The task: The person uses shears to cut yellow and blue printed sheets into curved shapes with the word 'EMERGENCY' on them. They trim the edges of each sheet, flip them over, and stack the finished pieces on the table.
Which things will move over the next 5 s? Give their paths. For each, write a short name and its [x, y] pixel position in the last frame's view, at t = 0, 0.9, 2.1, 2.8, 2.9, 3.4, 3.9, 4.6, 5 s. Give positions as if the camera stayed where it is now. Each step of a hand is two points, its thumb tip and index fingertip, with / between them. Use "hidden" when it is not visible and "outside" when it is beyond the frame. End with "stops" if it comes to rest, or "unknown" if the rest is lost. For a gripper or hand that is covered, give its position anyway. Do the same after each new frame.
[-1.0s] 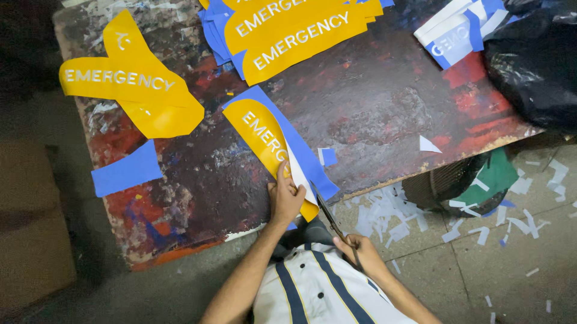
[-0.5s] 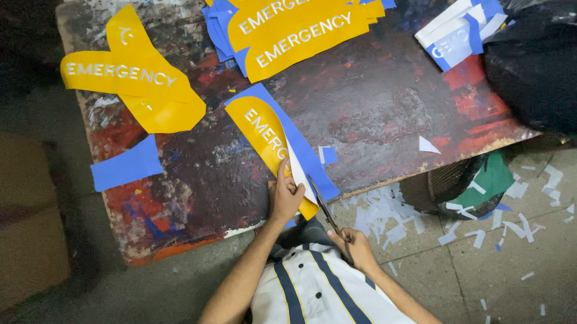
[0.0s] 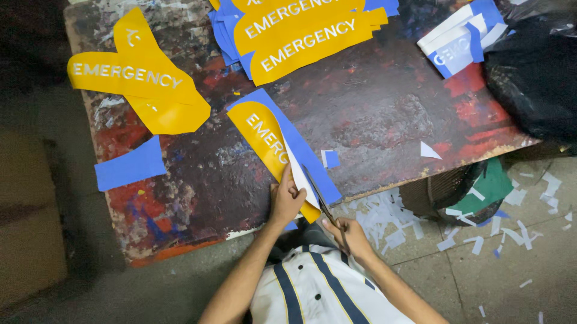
large metal shears: [328, 214] [322, 202] [322, 207] [316, 204] [316, 204] [319, 208] [353, 203] [344, 208] [350, 203]
yellow EMERGENCY sheet with blue backing: [281, 155] [281, 156] [286, 161] [285, 164] [285, 164] [283, 164] [253, 161] [254, 162] [279, 154]
left hand: [305, 191]/[291, 162] [301, 195]/[290, 163] [290, 164]/[286, 154] [292, 169]/[287, 154] [291, 169]/[287, 153] [285, 166]/[284, 158] [240, 162]/[248, 155] [236, 161]/[245, 155] [284, 160]/[278, 159]
right hand: [326, 222]/[339, 239] [321, 212]/[335, 227] [323, 219]/[335, 233] [316, 214]/[329, 229] [316, 215]/[330, 230] [323, 221]/[335, 235] [364, 227]/[369, 240] [351, 225]/[359, 239] [357, 222]/[364, 237]

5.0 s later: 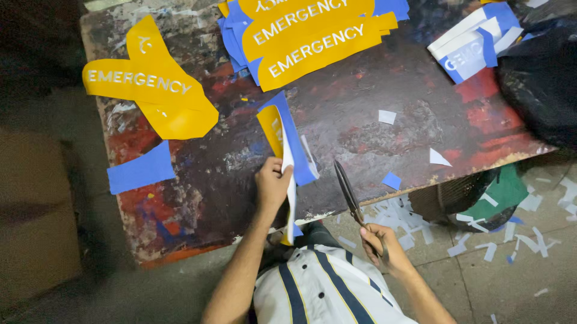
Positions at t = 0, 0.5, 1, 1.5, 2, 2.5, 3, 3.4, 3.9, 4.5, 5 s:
large metal shears: [355, 211] [343, 217] [337, 213] [326, 207] [317, 198] [313, 193] [312, 192] [306, 178] [303, 172] [304, 170] [316, 187]
yellow EMERGENCY sheet with blue backing: [284, 160] [299, 167] [296, 169] [288, 167] [293, 171] [291, 173] [290, 173] [290, 171] [289, 172] [287, 175] [265, 166]
left hand: [289, 166]/[283, 165] [306, 168]/[305, 164] [298, 170]/[300, 168] [294, 173]/[295, 168] [295, 177]/[297, 170] [295, 178]/[297, 176] [295, 178]/[296, 173] [295, 177]/[296, 174] [294, 179]/[296, 174] [291, 180]/[289, 172] [260, 185]/[266, 182]
right hand: [362, 230]/[369, 245] [352, 233]/[357, 250] [341, 222]/[348, 242] [328, 215]/[334, 233] [316, 205]/[326, 221] [312, 201]/[321, 219] [311, 201]/[322, 218] [305, 184]/[313, 203] [303, 180]/[313, 197] [304, 179]/[313, 196] [323, 198]/[330, 218]

